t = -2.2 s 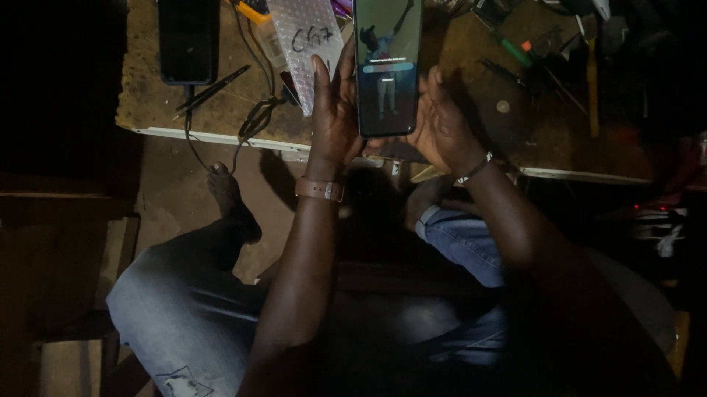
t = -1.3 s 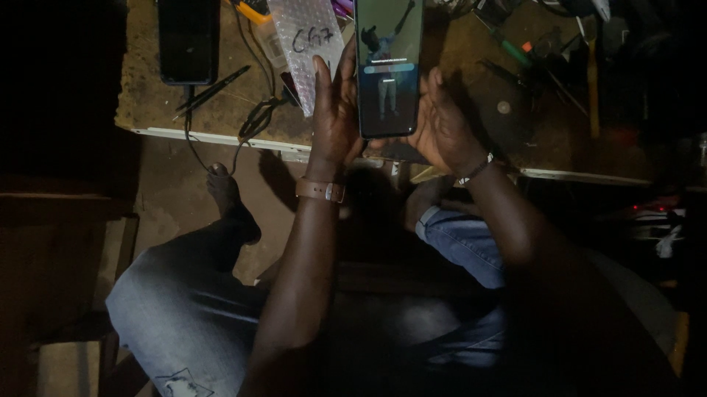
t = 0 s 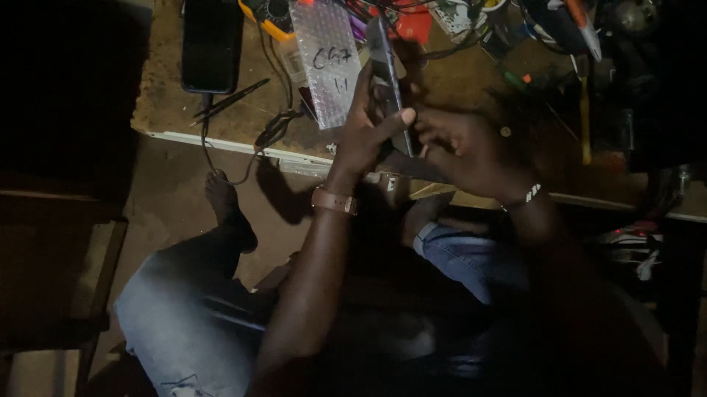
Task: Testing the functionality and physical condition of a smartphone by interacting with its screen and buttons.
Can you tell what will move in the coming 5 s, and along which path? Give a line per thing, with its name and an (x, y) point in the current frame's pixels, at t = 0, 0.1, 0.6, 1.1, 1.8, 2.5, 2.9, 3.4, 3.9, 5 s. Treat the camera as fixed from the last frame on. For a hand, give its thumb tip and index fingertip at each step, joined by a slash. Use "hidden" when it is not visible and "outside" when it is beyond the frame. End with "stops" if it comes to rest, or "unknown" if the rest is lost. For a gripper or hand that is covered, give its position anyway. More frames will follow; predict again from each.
smartphone: (391, 88) (386, 84) (393, 78) (398, 84) (397, 79) (397, 78) (402, 76) (400, 79) (395, 97) (406, 91)
left hand: (411, 110)/(382, 56) (407, 104)/(376, 55) (417, 106)/(377, 54) (406, 102)/(377, 63) (418, 99)/(377, 54) (340, 80)/(377, 51) (351, 85)/(374, 51) (357, 91)/(370, 53) (430, 98)/(393, 57) (413, 86)/(387, 55)
right hand: (418, 144)/(400, 117) (406, 156)/(395, 125) (419, 143)/(404, 123) (422, 156)/(402, 117) (426, 147)/(402, 119) (421, 138)/(414, 122) (429, 133)/(418, 118) (429, 132)/(416, 112) (418, 169)/(402, 131) (432, 171)/(402, 119)

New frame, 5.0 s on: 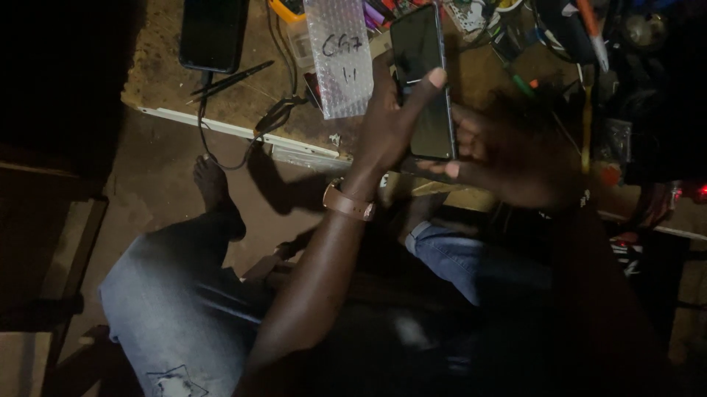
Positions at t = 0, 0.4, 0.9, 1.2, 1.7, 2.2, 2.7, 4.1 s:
smartphone: (423, 83) (422, 80) (438, 96) (440, 94) (436, 93) (414, 94) (405, 90) (411, 90)
left hand: (434, 77)/(401, 43) (422, 79)/(401, 52) (424, 67)/(419, 69) (430, 69)/(423, 61) (423, 67)/(411, 56) (436, 88)/(406, 83) (430, 78)/(399, 73) (447, 97)/(393, 58)
right hand: (446, 168)/(414, 112) (440, 145)/(422, 114) (469, 100)/(419, 121) (478, 94)/(435, 108) (468, 94)/(426, 100) (452, 140)/(426, 110) (432, 165)/(421, 118) (424, 174)/(426, 140)

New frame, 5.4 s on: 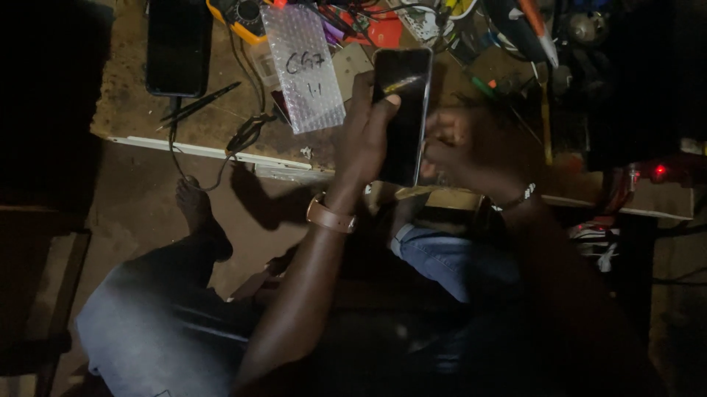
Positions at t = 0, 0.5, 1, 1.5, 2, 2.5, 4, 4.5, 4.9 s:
smartphone: (400, 117) (417, 125) (416, 135) (411, 142) (410, 140) (417, 90) (367, 103) (378, 100) (394, 112)
left hand: (390, 100)/(386, 79) (416, 107)/(410, 80) (447, 148)/(422, 97) (433, 158)/(423, 89) (428, 171)/(429, 86) (414, 138)/(409, 43) (377, 76)/(318, 68) (406, 94)/(342, 39) (424, 104)/(373, 45)
right hand: (423, 146)/(417, 144) (441, 112)/(448, 69) (472, 102)/(456, 91) (469, 106)/(459, 106) (470, 131)/(450, 119) (474, 111)/(460, 50) (409, 128)/(406, 107) (412, 162)/(399, 143) (416, 148)/(413, 129)

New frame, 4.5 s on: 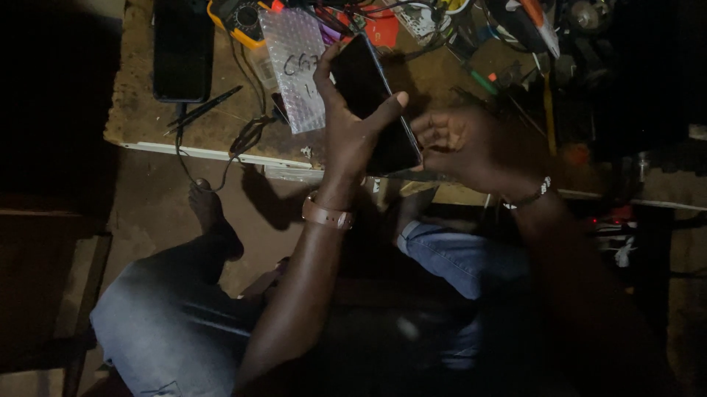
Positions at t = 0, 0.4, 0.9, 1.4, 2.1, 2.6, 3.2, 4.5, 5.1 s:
smartphone: (376, 104) (392, 114) (400, 127) (418, 104) (435, 101) (431, 103) (430, 109) (387, 99) (399, 110)
left hand: (401, 96)/(339, 48) (420, 105)/(368, 52) (398, 117)/(385, 59) (438, 140)/(379, 63) (433, 157)/(409, 74) (418, 160)/(404, 71) (407, 165)/(407, 80) (377, 77)/(355, 73) (392, 90)/(358, 75)
right hand: (412, 161)/(399, 143) (416, 148)/(412, 130) (421, 141)/(414, 123) (440, 99)/(443, 92) (466, 77)/(468, 52) (478, 91)/(469, 70) (481, 95)/(475, 87) (435, 139)/(419, 103) (442, 130)/(434, 114)

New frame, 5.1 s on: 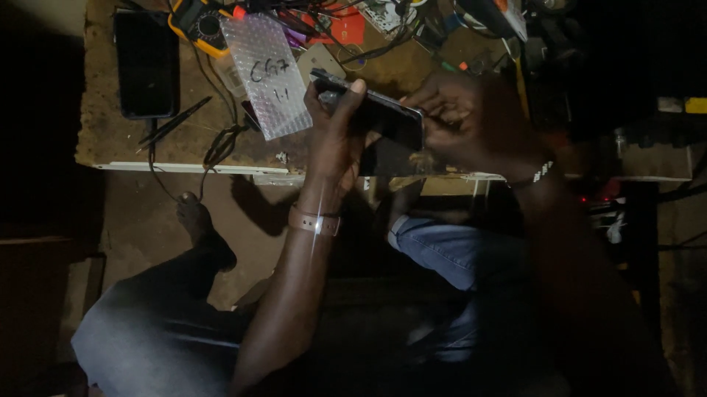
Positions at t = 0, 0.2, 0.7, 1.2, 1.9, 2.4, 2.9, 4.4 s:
smartphone: (369, 107) (369, 101) (357, 94) (352, 94) (351, 121) (339, 116) (334, 104) (360, 73)
phone back cover: hidden hidden hidden (345, 94) (397, 51) (379, 105) stops
left hand: (358, 88)/(326, 74) (362, 90)/(321, 65) (350, 90)/(310, 53) (349, 93)/(301, 54) (284, 94)/(310, 49) (278, 101)/(326, 55) (295, 75)/(281, 45) (291, 76)/(309, 29)
right hand: (414, 123)/(404, 107) (424, 122)/(402, 95) (408, 110)/(383, 98) (399, 118)/(377, 96) (463, 60)/(426, 72) (433, 122)/(433, 103) (355, 159)/(356, 95) (394, 155)/(373, 91)

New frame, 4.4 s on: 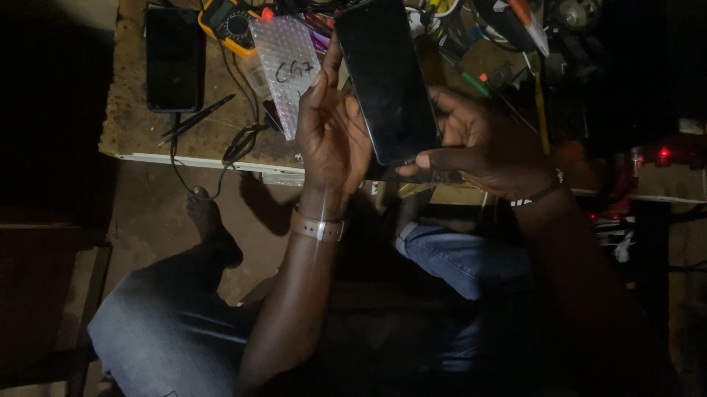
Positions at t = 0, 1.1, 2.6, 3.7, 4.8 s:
smartphone: (388, 79) (403, 96) (400, 89) (423, 76) (426, 75)
left hand: (320, 78)/(340, 34) (436, 138)/(386, 63) (432, 119)/(375, 59) (344, 81)/(376, 21) (342, 80)/(374, 20)
right hand: (416, 160)/(398, 97) (430, 102)/(421, 100) (455, 82)/(418, 90) (430, 164)/(414, 72) (499, 109)/(429, 59)

